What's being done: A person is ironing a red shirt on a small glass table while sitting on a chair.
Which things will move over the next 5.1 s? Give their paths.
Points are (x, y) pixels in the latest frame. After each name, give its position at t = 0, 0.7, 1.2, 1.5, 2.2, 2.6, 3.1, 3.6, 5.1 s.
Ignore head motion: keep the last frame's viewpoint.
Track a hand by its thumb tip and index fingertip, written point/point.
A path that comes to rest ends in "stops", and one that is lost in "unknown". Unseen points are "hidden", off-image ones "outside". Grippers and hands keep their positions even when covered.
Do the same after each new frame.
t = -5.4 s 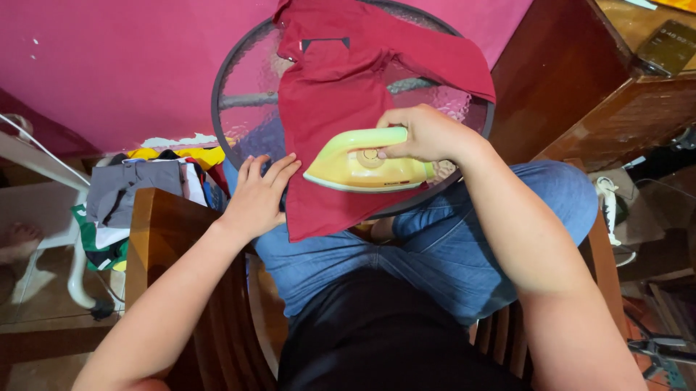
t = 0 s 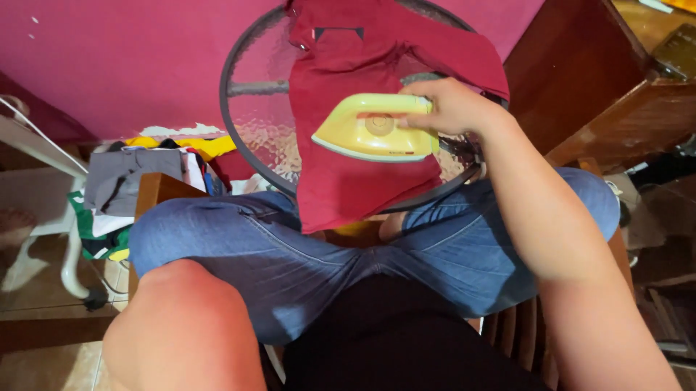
yellow-green clothes iron: (376, 129) (376, 113) (375, 124) (375, 126) (376, 152) (370, 141) (369, 126) (362, 135) (362, 135)
red long-sleeved shirt: (359, 92) (359, 92) (359, 92) (353, 87) (356, 117) (358, 121) (360, 123) (357, 122) (365, 124)
right hand: (401, 125)/(397, 103) (399, 114)/(396, 85) (405, 116)/(400, 86) (397, 123)/(394, 95) (398, 144)/(389, 128) (390, 135)/(378, 112) (385, 125)/(376, 98) (375, 129)/(367, 100) (371, 122)/(372, 107)

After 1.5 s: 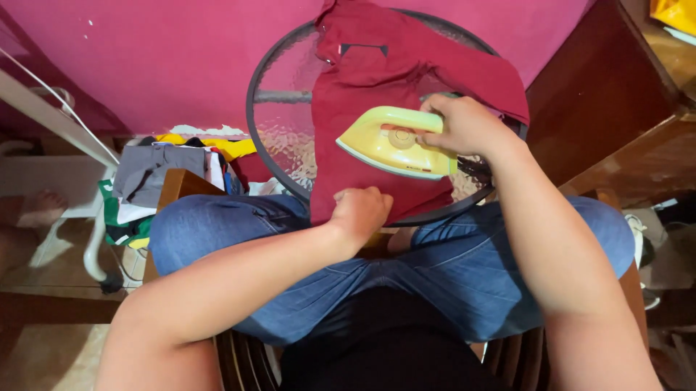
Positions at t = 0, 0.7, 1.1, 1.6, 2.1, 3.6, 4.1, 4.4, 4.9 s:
yellow-green clothes iron: (397, 143) (395, 168) (391, 157) (391, 143) (383, 150) (383, 151) (386, 149) (385, 147) (385, 140)
red long-sleeved shirt: (378, 104) (379, 133) (381, 137) (382, 139) (380, 138) (387, 141) stops
left hand: (377, 208)/(375, 200) (381, 283)/(385, 267) (402, 265)/(409, 236) (403, 255)/(408, 233) stops
right hand: (419, 142)/(418, 114) (418, 162)/(411, 146) (410, 153)/(401, 130) (407, 143)/(400, 117) (397, 146)/(391, 118) (393, 139)/(396, 125) (394, 138)/(397, 124) (394, 138)/(397, 124) (391, 130)/(402, 116)

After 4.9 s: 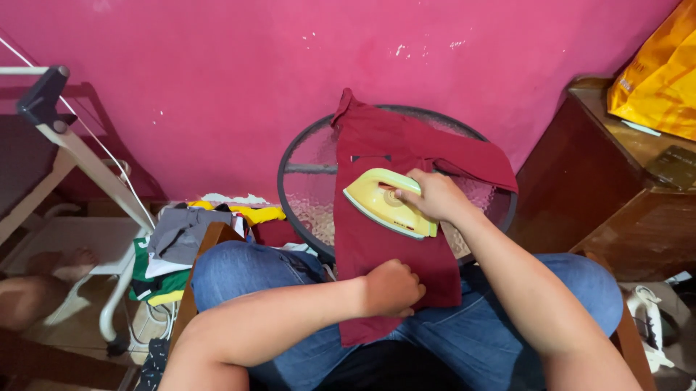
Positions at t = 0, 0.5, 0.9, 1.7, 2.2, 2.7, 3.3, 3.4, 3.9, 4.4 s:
yellow-green clothes iron: (390, 203) (387, 208) (388, 202) (405, 187) (396, 196) (391, 190) stops
right hand: (396, 195)/(404, 184) (397, 201)/(397, 184) (398, 195)/(404, 182) (422, 185)/(421, 164) (414, 192)/(408, 166) (406, 188)/(402, 165) (400, 191)/(396, 167) stops

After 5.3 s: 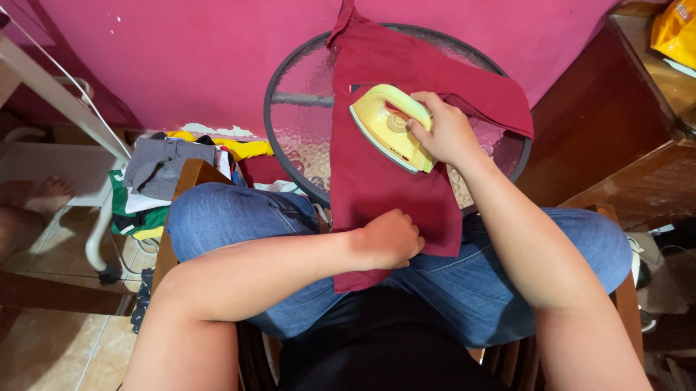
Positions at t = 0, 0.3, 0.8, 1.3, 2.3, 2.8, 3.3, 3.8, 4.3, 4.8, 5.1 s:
red long-sleeved shirt: (394, 139) (393, 138) (394, 139) (394, 139) (394, 138) (395, 140) (398, 142) (396, 142) (395, 142) (396, 158) (395, 165)
left hand: (405, 260)/(413, 241) (405, 260)/(413, 241) (406, 260)/(411, 241) (407, 261)/(410, 241) (406, 260)/(411, 240) (406, 261)/(411, 241) (409, 259)/(414, 239) (397, 234)/(404, 208) (409, 223)/(406, 212) (414, 247)/(404, 242) (416, 259)/(404, 252)
right hand: (411, 124)/(412, 95) (411, 125)/(412, 96) (411, 124)/(412, 96) (412, 124)/(412, 96) (411, 123)/(411, 96) (412, 123)/(412, 94) (411, 123)/(412, 94) (412, 135)/(421, 118) (418, 130)/(429, 119) stops

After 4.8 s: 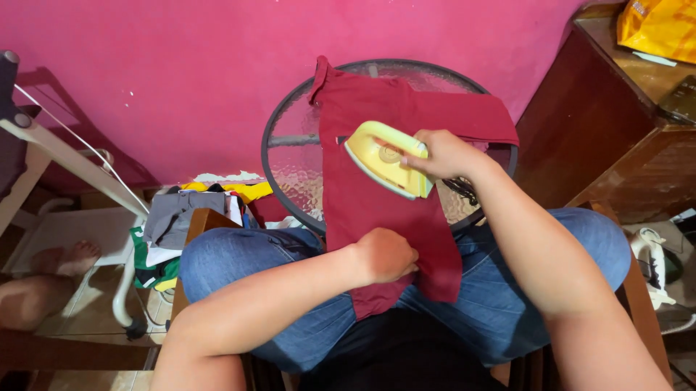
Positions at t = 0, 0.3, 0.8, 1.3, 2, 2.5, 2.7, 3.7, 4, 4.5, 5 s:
yellow-green clothes iron: (388, 160) (390, 154) (390, 151) (396, 144) (372, 161) stops
left hand: (416, 266)/(406, 262) (419, 277)/(407, 272) (417, 281)/(402, 274) (414, 284)/(400, 275) stops
right hand: (402, 161)/(412, 150) (399, 158)/(412, 147) (397, 154)/(415, 141) (401, 142)/(417, 134) (387, 157)/(394, 142) stops

